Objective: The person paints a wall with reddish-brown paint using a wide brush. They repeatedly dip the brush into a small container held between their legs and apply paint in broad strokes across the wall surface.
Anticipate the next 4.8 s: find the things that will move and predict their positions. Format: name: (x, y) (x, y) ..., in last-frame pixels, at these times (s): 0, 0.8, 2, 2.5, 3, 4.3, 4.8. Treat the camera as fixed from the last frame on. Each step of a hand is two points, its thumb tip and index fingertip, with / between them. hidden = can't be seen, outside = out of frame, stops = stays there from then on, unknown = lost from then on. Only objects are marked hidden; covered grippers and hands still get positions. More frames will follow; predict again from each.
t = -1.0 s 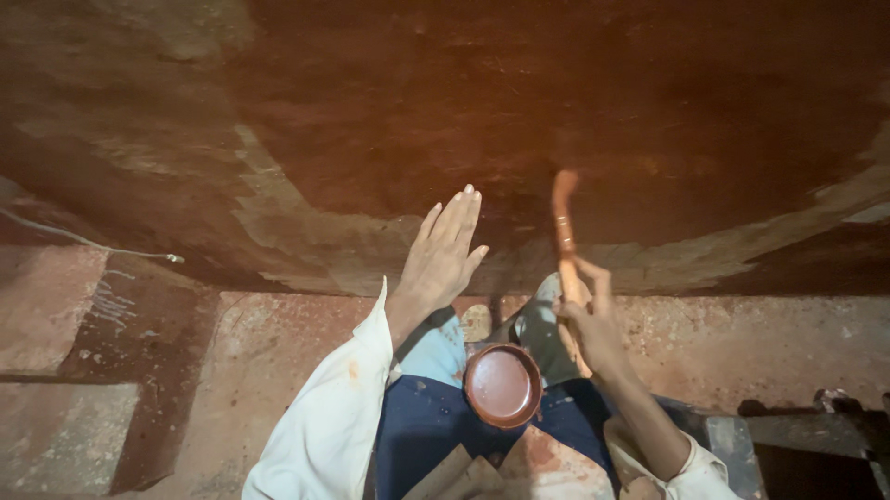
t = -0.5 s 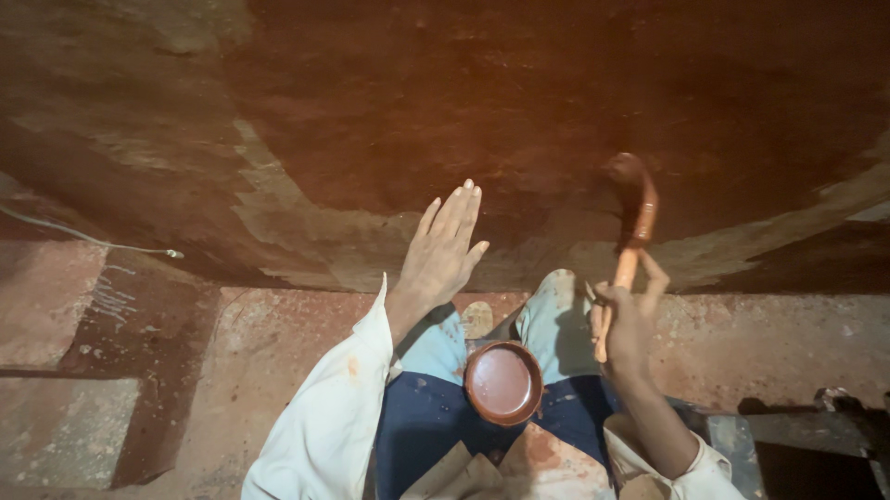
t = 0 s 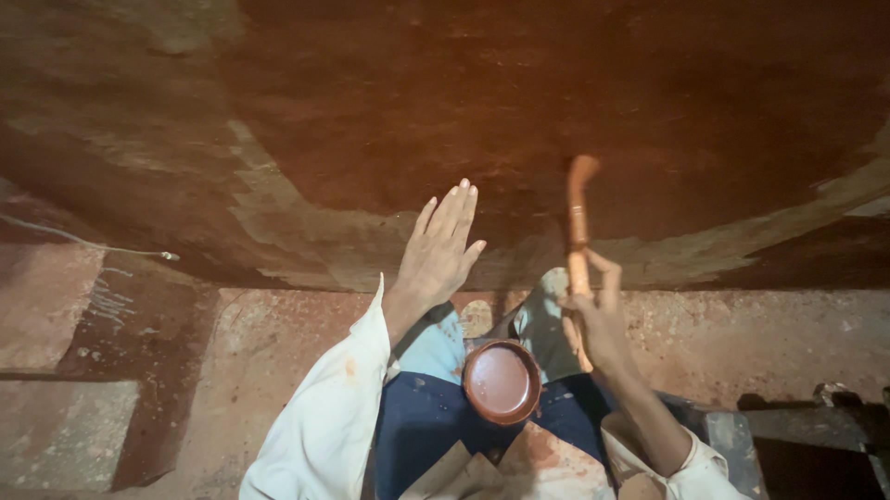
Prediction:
wide paintbrush with wooden handle: (577, 256) (617, 254) (546, 260) (677, 254) (552, 258) (619, 261) (539, 272)
left hand: (483, 243)/(471, 189) (481, 244)/(472, 189) (479, 241)/(467, 186) (480, 240)/(465, 185) (479, 237)/(461, 182) stops
right hand: (565, 301)/(587, 253) (597, 288)/(624, 252) (546, 311)/(552, 254) (645, 277)/(686, 250) (549, 307)/(557, 250) (601, 287)/(629, 263) (547, 305)/(548, 268)

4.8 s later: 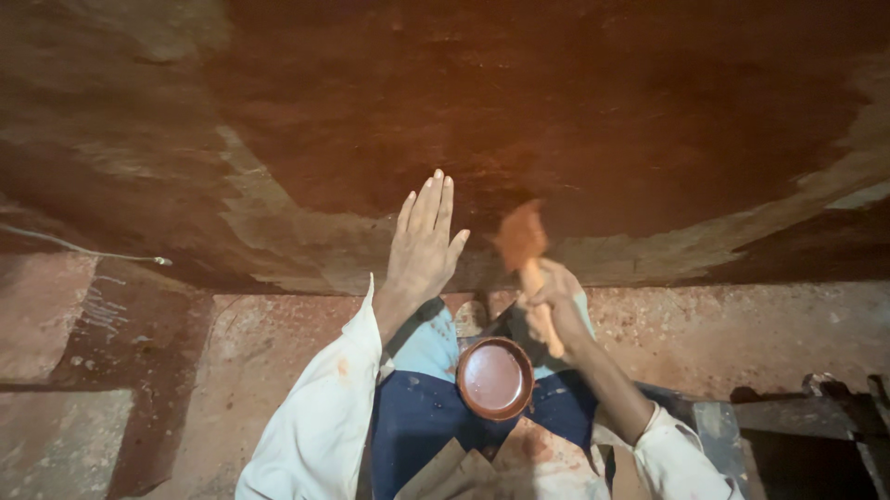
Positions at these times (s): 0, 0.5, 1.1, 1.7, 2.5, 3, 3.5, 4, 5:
wide paintbrush with wooden handle: (531, 271) (635, 253) (532, 258) (606, 245) (646, 248) (532, 261) (647, 250) (508, 260) (605, 242)
left hand: (467, 233)/(446, 179) (460, 226)/(433, 173) (462, 228)/(435, 175) (462, 229)/(435, 176) (461, 227)/(434, 175) (460, 226)/(432, 173) stops
right hand: (539, 303)/(539, 266) (610, 280)/(645, 246) (532, 307)/(538, 249) (587, 274)/(615, 234) (620, 278)/(658, 247) (531, 308)/(538, 250) (620, 274)/(658, 247) (513, 305)/(512, 251) (578, 263)/(622, 229)

